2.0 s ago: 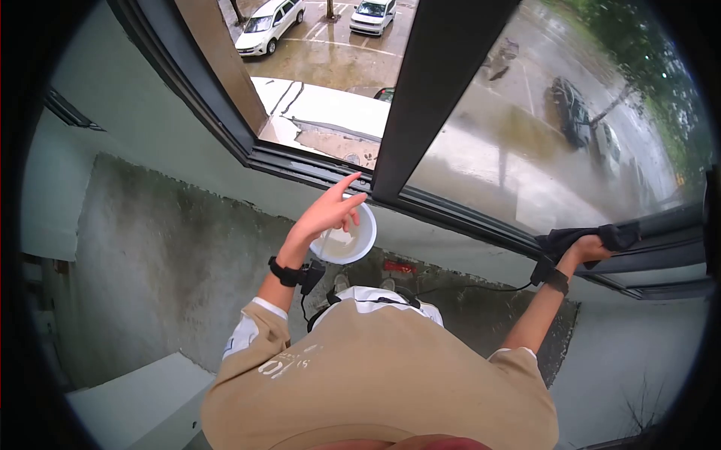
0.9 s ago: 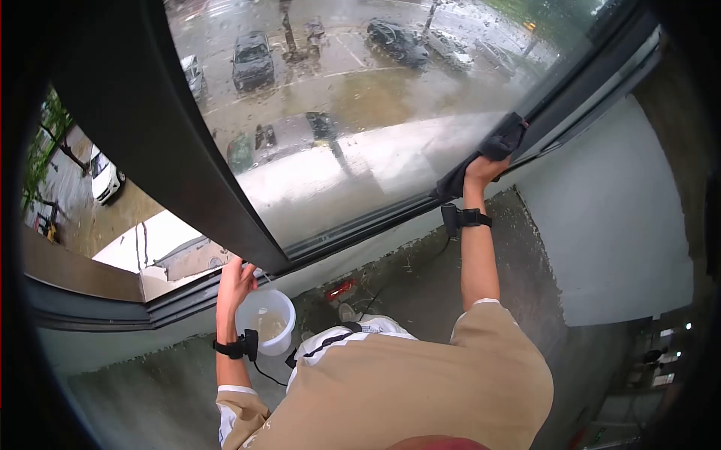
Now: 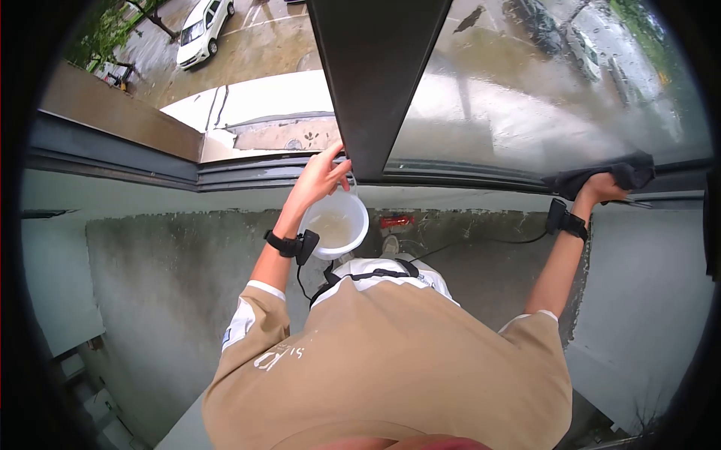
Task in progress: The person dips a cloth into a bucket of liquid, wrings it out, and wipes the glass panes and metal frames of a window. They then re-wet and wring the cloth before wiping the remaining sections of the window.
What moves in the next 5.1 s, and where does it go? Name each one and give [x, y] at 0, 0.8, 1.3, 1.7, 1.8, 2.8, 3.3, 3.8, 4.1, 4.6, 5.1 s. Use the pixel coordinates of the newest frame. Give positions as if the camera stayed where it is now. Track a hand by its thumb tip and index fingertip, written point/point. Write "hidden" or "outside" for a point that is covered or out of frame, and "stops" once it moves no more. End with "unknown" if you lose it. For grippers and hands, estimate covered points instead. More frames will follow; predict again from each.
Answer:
small white plastic bucket: [333, 226] [328, 220] [294, 224] [232, 251] [221, 259] [200, 280] [197, 283] [199, 286] [199, 284] [203, 276] [206, 274]
dark grey cloth: [604, 174] [607, 173] [585, 204] [379, 202] [341, 189] [188, 185] [159, 185] [146, 188] [154, 181] [230, 125] [125, 70]
dark-framed sliding window pane: [530, 84] [439, 60] [337, 55] [337, 55] [337, 55] [137, 19] hidden hidden [88, 52] stops
left hand: [350, 164]/[355, 141] [326, 158]/[331, 153] [282, 192]/[267, 169] [216, 238]/[211, 217] [208, 243]/[206, 223] [184, 262]/[185, 249] [183, 267]/[184, 256] [184, 268]/[187, 259] [184, 265]/[189, 257] [189, 258]/[193, 250] [192, 257]/[196, 250]
right hand: [626, 167]/[625, 164] [631, 167]/[629, 160] [617, 204]/[614, 183] [441, 219]/[416, 179] [401, 203]/[381, 161] [187, 173]/[190, 142] [153, 174]/[154, 153] [139, 176]/[142, 155] [159, 156]/[147, 146] [210, 151]/[213, 66] [122, 64]/[105, 28]

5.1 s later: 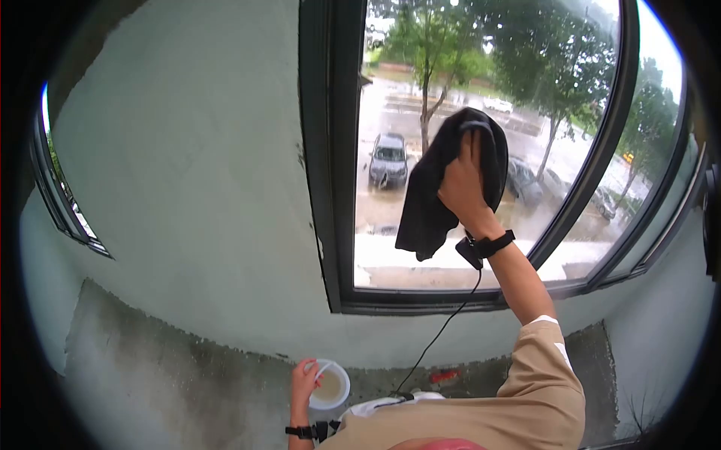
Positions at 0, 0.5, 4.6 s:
small white plastic bucket: [327, 385] [323, 382] [433, 346]
dark grey cloth: [451, 180] [421, 100] [505, 196]
left hand: [317, 365]/[317, 361] [307, 365]/[309, 364] [440, 343]/[431, 353]
right hand: [443, 174]/[449, 146] [404, 79]/[409, 45] [547, 132]/[560, 116]

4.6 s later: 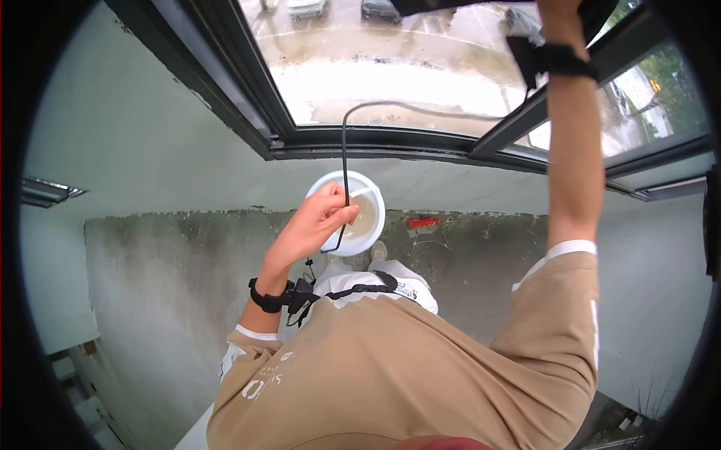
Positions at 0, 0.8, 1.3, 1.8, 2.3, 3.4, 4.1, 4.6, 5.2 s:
small white plastic bucket: [348, 214] [293, 219] [296, 228] [304, 224] [312, 224] [303, 220] [295, 227] [296, 223] [299, 213]
dark grey cloth: [473, 4] [484, 92] [475, 91] [484, 95] [497, 111] [484, 103] [563, 17] hidden hidden
left hand: [356, 211]/[348, 222] [305, 222]/[298, 231] [304, 223]/[294, 236] [306, 219]/[294, 233] [305, 212]/[293, 227] [301, 206]/[293, 222] [300, 209]/[292, 227] [311, 220]/[307, 222] [313, 214]/[319, 211]

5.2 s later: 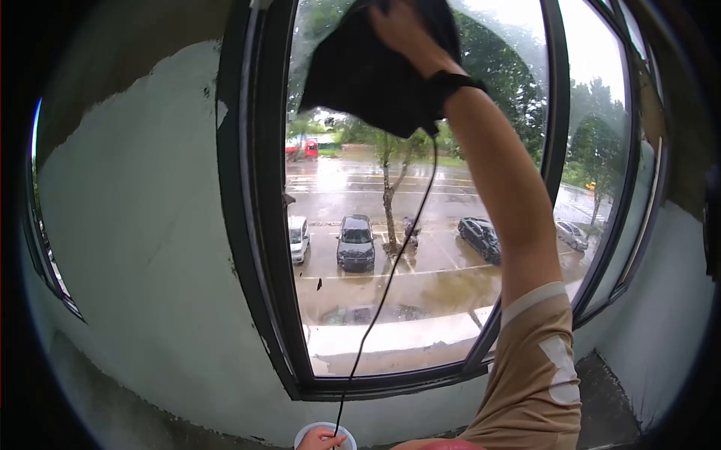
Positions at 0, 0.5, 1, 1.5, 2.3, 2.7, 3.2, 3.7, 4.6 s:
small white plastic bucket: [326, 439] [340, 420] [326, 431] [323, 437] [304, 425] [308, 406] [327, 415] [338, 426] [320, 439]
dark grey cloth: [377, 65] [517, 93] [506, 93] [413, 73] [324, 73] [386, 4] [521, 91] [500, 196] [484, 122]
left hand: [339, 439]/[343, 437] [345, 426]/[341, 430] [342, 435]/[341, 435] [339, 436]/[342, 435] [327, 435]/[326, 432] [314, 419]/[313, 413] [334, 426]/[333, 422] [346, 427]/[347, 426] [335, 439]/[332, 438]
right hand: [374, 8]/outside [502, 59]/[518, 52] [481, 57]/[498, 53] [377, 57]/[383, 34] [311, 40]/[299, 10] outside [517, 55]/[514, 46] [501, 162]/[509, 140] [422, 110]/[424, 88]

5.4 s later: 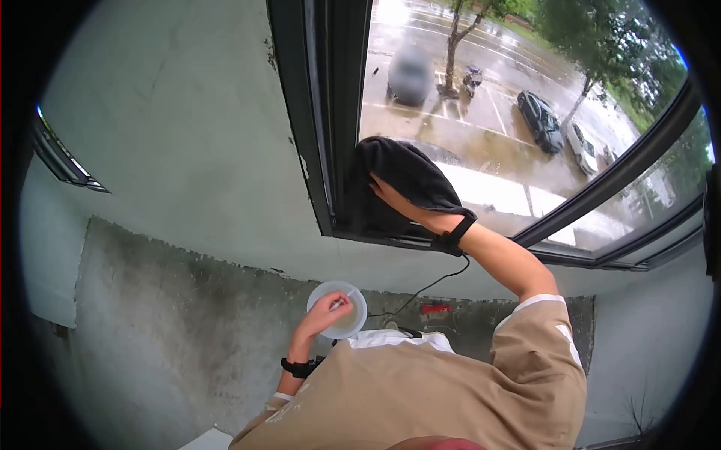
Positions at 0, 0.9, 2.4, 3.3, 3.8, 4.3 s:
small white plastic bucket: [338, 309] [336, 310] [336, 315] [354, 303] [351, 307] [343, 299]
dark grey cloth: [401, 189] [382, 183] [362, 224] [579, 201] [644, 119] [580, 182]
left hand: [350, 308]/[348, 307] [345, 310]/[343, 310] [335, 310]/[334, 311] [355, 295]/[353, 296] [357, 301]/[356, 301] [351, 295]/[350, 296]
right hand: [377, 182]/[372, 159] [365, 176]/[370, 169] [370, 212]/[362, 210] [590, 189]/[610, 170] unknown

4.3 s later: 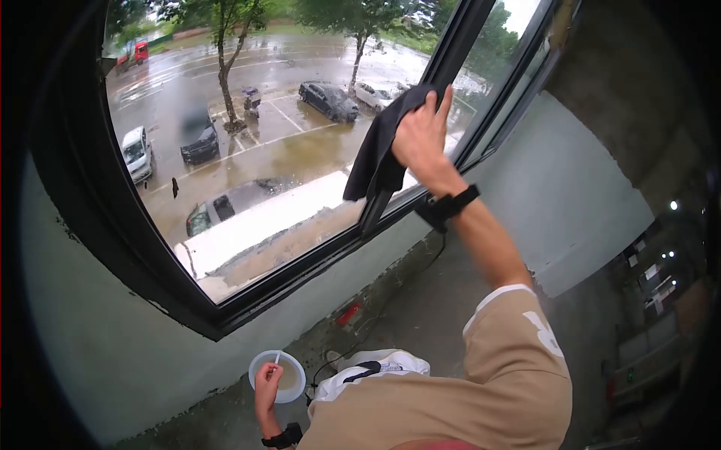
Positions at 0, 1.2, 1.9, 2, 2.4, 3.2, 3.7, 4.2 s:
small white plastic bucket: [278, 377] [279, 375] [272, 366] [272, 365] [283, 358] [293, 329] [291, 339] [290, 351]
dark grey cloth: [389, 144] [440, 60] [377, 168] [393, 136] outside outside outside [445, 50]
left hand: [280, 369]/[280, 371] [287, 369]/[286, 370] [282, 358]/[280, 359] [279, 355]/[279, 355] [292, 348]/[291, 347] [302, 323]/[302, 320] [301, 293]/[300, 289] [294, 343]/[293, 346]
right hand: [408, 122]/[419, 116] [470, 6]/[478, 5] [383, 149]/[397, 137] [398, 113]/[415, 102] outside outside outside outside

